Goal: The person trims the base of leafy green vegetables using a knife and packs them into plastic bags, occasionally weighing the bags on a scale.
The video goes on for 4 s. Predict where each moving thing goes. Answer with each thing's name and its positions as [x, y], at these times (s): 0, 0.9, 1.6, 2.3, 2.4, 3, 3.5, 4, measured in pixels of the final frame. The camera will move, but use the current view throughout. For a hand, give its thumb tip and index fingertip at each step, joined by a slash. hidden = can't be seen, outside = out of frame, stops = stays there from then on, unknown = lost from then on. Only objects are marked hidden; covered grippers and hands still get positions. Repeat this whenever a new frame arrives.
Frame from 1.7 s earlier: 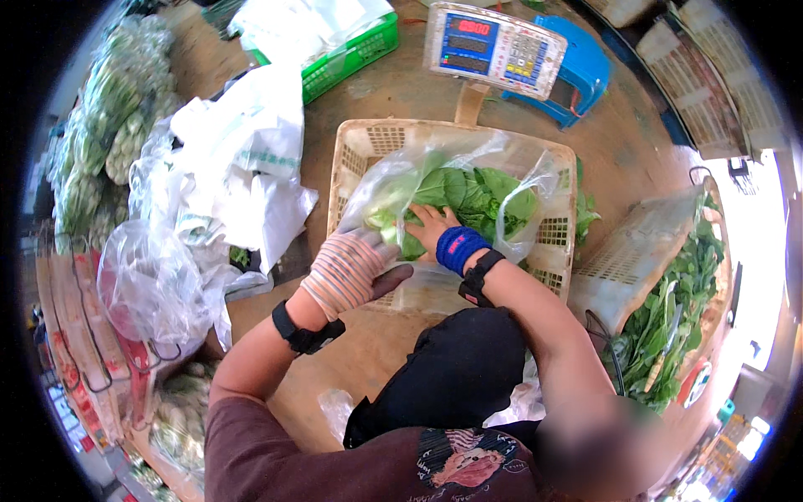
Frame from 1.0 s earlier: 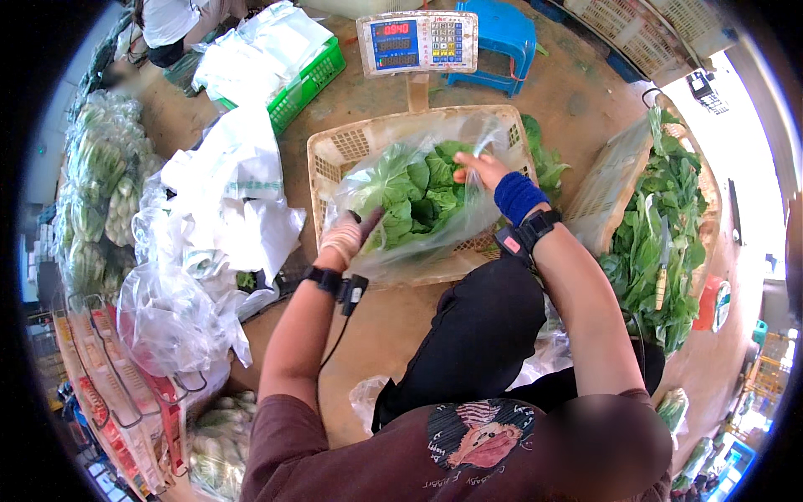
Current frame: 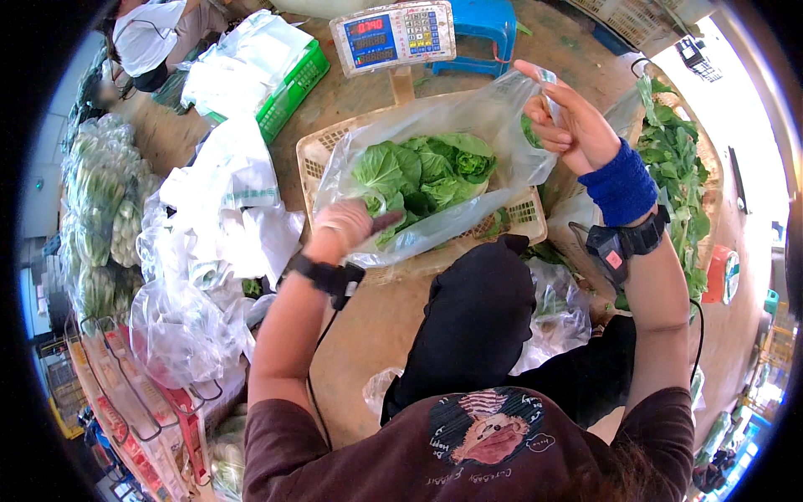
open clear bag of leafy greens: [427, 176] [407, 153] [408, 171] [427, 182] [429, 177] [424, 180] [453, 172] [446, 171]
left hand: [392, 220]/[357, 216] [90, 196]/[150, 130] [494, 165]/[481, 144] [477, 234]/[479, 213] [491, 205]/[484, 202] [470, 163]/[467, 162] [460, 145]/[462, 135] [451, 134]/[453, 125]
right hand: [547, 84]/[517, 70] [651, 89]/[608, 50] [574, 183]/[534, 118] [557, 189]/[534, 134] [567, 182]/[542, 133] [563, 188]/[544, 138] [582, 176]/[555, 127] [570, 187]/[548, 127]

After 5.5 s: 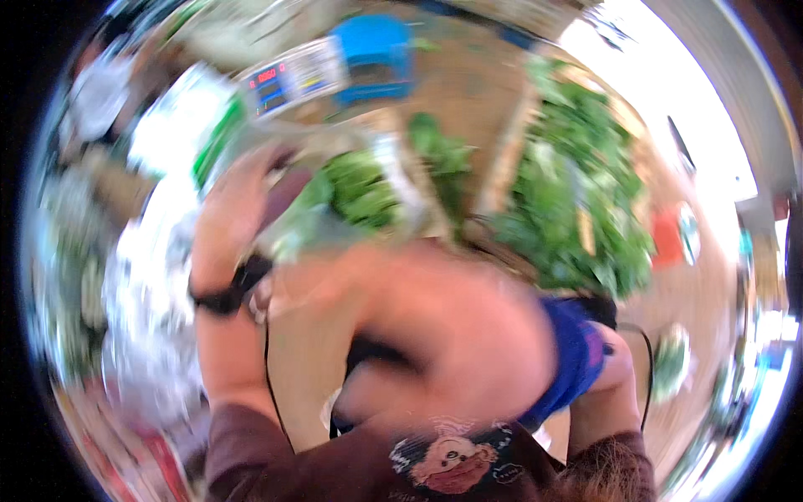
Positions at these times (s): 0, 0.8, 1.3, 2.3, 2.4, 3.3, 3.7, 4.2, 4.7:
crumpled translucent plastic bag: [463, 260] [463, 260] [463, 260] [606, 306] [605, 290] [622, 109] [690, 370] [490, 467] [490, 467]
left hand: [302, 175]/[291, 155] [523, 296]/[544, 267] [529, 344]/[532, 297] [685, 177]/[684, 179] [676, 140]/[676, 144] [481, 47]/[488, 62] [471, 146]/[493, 160] [479, 202]/[495, 191] [403, 226]/[412, 191]
right hand: [349, 377]/[286, 303] [581, 448]/[611, 443] [567, 476]/[580, 479] [594, 369]/[590, 354] [608, 364]/[605, 348] [715, 261]/[726, 255] [639, 433]/[650, 434] [509, 466]/[507, 468] [597, 348]/[594, 333]

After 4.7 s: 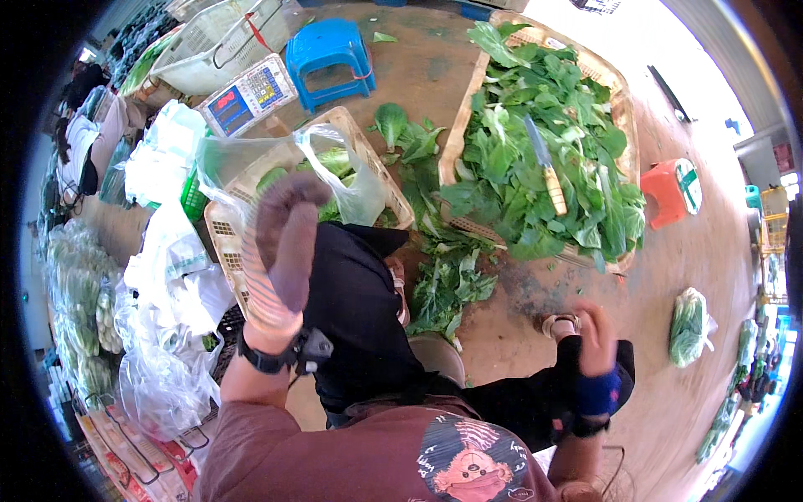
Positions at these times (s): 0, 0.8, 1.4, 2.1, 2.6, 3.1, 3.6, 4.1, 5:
crumpled translucent plastic bag: [514, 456] [514, 456] [514, 456] [514, 456] [514, 456] [514, 456] [514, 456] [514, 456] [533, 448]
large beige crate of green leaves: [546, 144] [552, 148] [558, 174] [567, 189] [567, 189] [567, 189] [567, 189] [567, 189] [568, 161]
bunch of loose leaf scraps: [445, 270] [445, 270] [439, 276] [437, 297] [423, 307] [417, 266] [605, 102] hidden hidden
left hand: [315, 202]/[323, 170] [429, 118]/[423, 116] [435, 205]/[430, 189] [415, 287]/[408, 266] [420, 315]/[413, 314] [426, 265]/[446, 269] [616, 158]/[615, 132] [526, 115]/[505, 101] [445, 152]/[436, 154]
right hand: [592, 321]/[589, 306] [619, 257]/[615, 253] [627, 274]/[627, 271] [474, 273]/[471, 252] [451, 304]/[464, 299] [433, 284]/[440, 276] [615, 193]/[618, 142] [672, 295]/[676, 278] [572, 466]/[586, 456]

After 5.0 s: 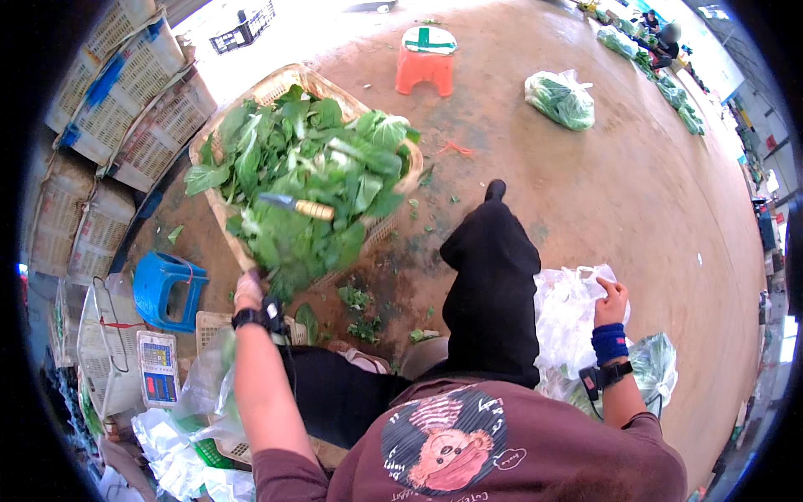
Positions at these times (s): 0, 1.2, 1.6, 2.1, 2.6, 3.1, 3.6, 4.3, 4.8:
large beige crate of green leaves: [305, 182] [349, 88] [327, 159] [335, 148] [332, 151] [335, 149] [294, 164] [307, 206] [307, 206]
knotted clear bag of bok choy: [560, 99] [560, 99] [560, 99] [560, 99] [560, 99] [488, 190] [509, 188] [425, 272] [419, 280]
left hand: [262, 269]/[263, 273] [385, 142]/[370, 123] [304, 137]/[283, 138] [359, 156]/[331, 142] [373, 147]/[341, 139] [392, 138]/[361, 123] [434, 158]/[417, 136] [379, 306]/[382, 302] [389, 301]/[393, 300]
right hand: [598, 296]/[596, 279] [400, 132]/[391, 123] [399, 86]/[391, 80] [586, 99]/[591, 91] [594, 104]/[591, 109] [583, 161]/[577, 160] [583, 157]/[589, 173] [479, 222]/[490, 234] [452, 268]/[462, 279]

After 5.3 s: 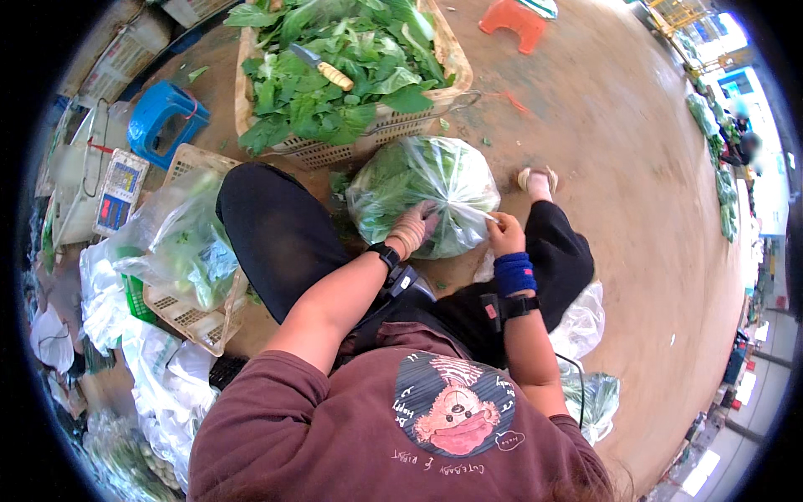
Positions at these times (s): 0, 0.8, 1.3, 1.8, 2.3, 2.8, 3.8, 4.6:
left hand: [433, 216]/[433, 204] [442, 216]/[441, 211] [443, 213]/[439, 205] [442, 208]/[440, 207] stops
right hand: [485, 221]/[487, 218] [482, 211]/[487, 202] [466, 195]/[456, 199] [450, 202]/[453, 201] [449, 203]/[450, 206] [456, 207]/[457, 205] [451, 203]/[456, 203] [455, 199]/[460, 199]

